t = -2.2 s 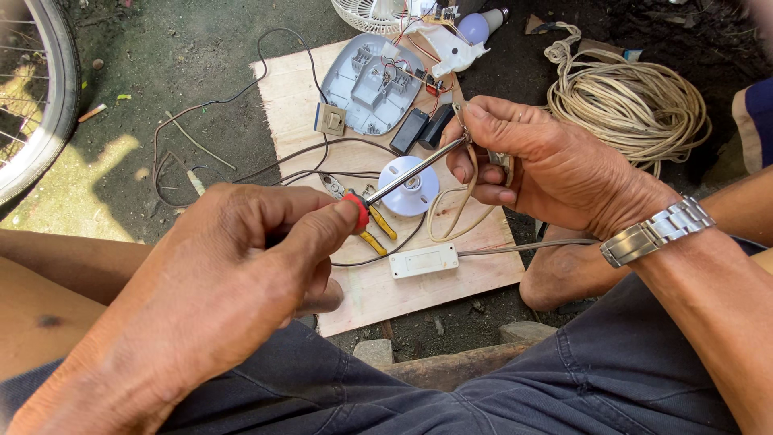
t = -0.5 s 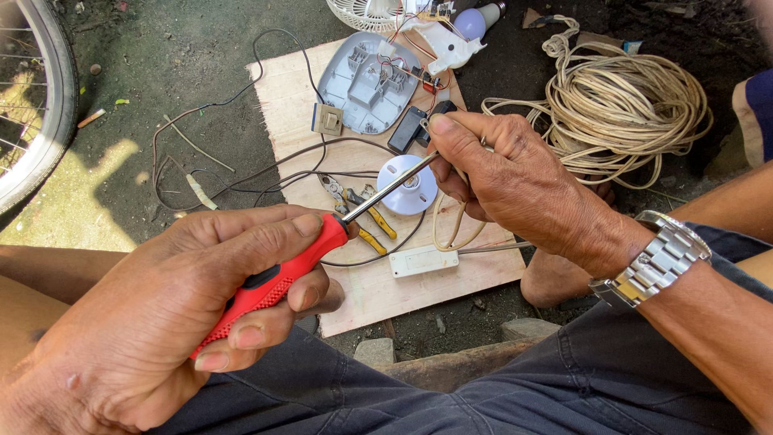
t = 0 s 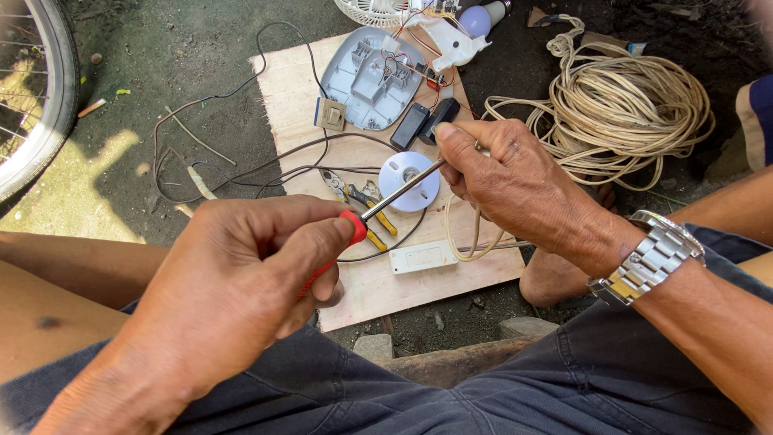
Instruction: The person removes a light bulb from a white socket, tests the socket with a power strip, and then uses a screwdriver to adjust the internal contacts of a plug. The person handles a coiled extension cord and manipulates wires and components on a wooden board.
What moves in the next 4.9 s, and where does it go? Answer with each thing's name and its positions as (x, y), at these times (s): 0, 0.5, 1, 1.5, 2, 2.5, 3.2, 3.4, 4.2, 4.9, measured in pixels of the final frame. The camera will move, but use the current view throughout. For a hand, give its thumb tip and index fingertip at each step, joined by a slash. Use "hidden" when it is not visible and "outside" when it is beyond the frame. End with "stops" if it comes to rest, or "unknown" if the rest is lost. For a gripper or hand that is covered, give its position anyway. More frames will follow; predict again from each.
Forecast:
red-handled screwdriver: (358, 224) (370, 224) (357, 221) (370, 223) (351, 207) (369, 123) (370, 97) (413, 109) (388, 110) (375, 103)
beige plug with cord: (465, 152) (468, 157) (466, 154) (467, 156) (484, 144) (441, 167) (456, 155) (450, 149) (441, 152) (443, 146)
left hand: (346, 220)/(364, 231) (365, 239)/(366, 213) (328, 206)/(344, 237) (367, 219)/(366, 243) (349, 203)/(338, 265) (408, 142)/(395, 163) (410, 116)/(398, 127) (443, 131)/(429, 141) (416, 139)/(410, 148) (406, 130)/(405, 138)
right hand: (440, 127)/(453, 185) (447, 145)/(460, 197) (446, 136)/(456, 190) (446, 143)/(463, 194) (465, 107)/(459, 157) (412, 168)/(404, 182) (489, 68)/(433, 141) (450, 101)/(427, 132) (436, 111)/(414, 141) (458, 84)/(420, 154)

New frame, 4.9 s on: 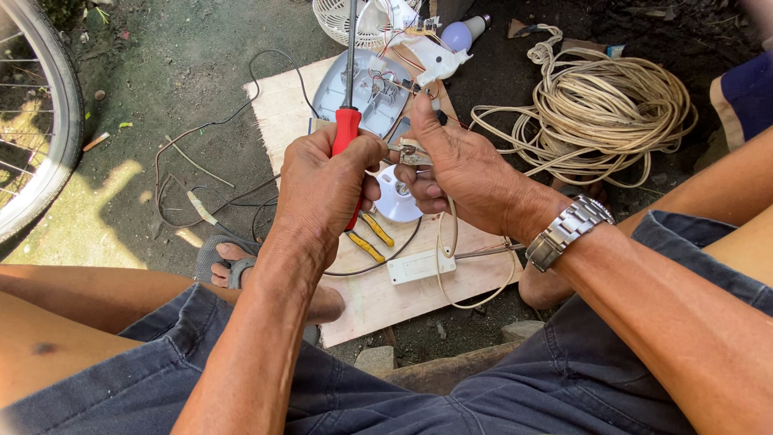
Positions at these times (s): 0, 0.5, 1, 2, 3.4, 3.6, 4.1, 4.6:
red-handled screwdriver: (348, 121) (353, 135) (349, 131) (350, 131) (332, 132) (352, 138) (379, 136) (347, 135)
beige plug with cord: (415, 157) (404, 166) (398, 170) (406, 172) (397, 164) (407, 131) (416, 143) (402, 153)
left hand: (378, 144)/(379, 152) (380, 152)/(379, 174) (380, 156)/(373, 177) (379, 143)/(376, 169) (365, 134)/(366, 162) (389, 134)/(392, 155) (408, 151)/(410, 168) (383, 140)/(381, 155)
right hand: (422, 99)/(395, 165) (397, 136)/(386, 167) (395, 155)/(389, 188) (407, 143)/(385, 167) (409, 145)/(386, 163) (420, 125)/(397, 115) (425, 128)/(406, 139) (420, 130)/(412, 154)

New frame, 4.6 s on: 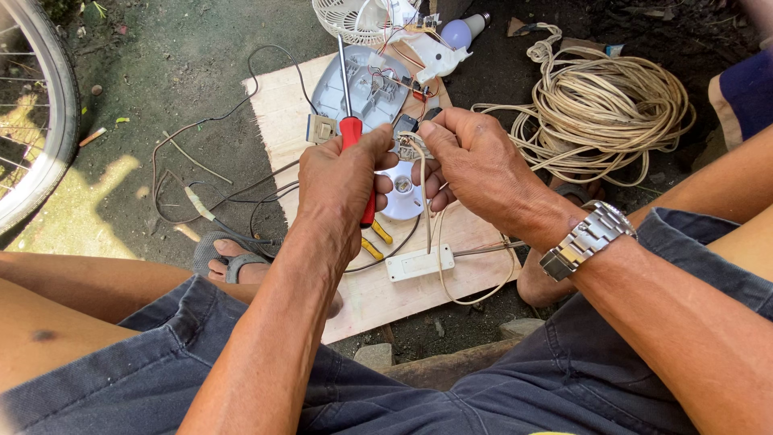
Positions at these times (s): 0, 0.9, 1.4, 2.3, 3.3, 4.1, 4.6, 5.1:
red-handled screwdriver: (351, 128) (348, 126) (336, 116) (330, 111) (359, 100) (369, 103) (359, 95) (362, 104)
beige plug with cord: (407, 147) (405, 149) (394, 149) (393, 140) (402, 129) (393, 134) (402, 125) (407, 134)
left hand: (388, 133)/(386, 149) (381, 137)/(382, 154) (373, 122)/(371, 139) (374, 118)/(369, 138) (388, 120)/(372, 126) (379, 128)/(366, 122) (389, 127)/(377, 126) (399, 136)/(386, 138)
right hand: (426, 124)/(417, 148) (422, 123)/(419, 153) (420, 145)/(403, 145) (412, 138)/(409, 124) (415, 118)/(406, 117) (397, 133)/(373, 130) (408, 108)/(385, 143) (413, 119)/(392, 149)

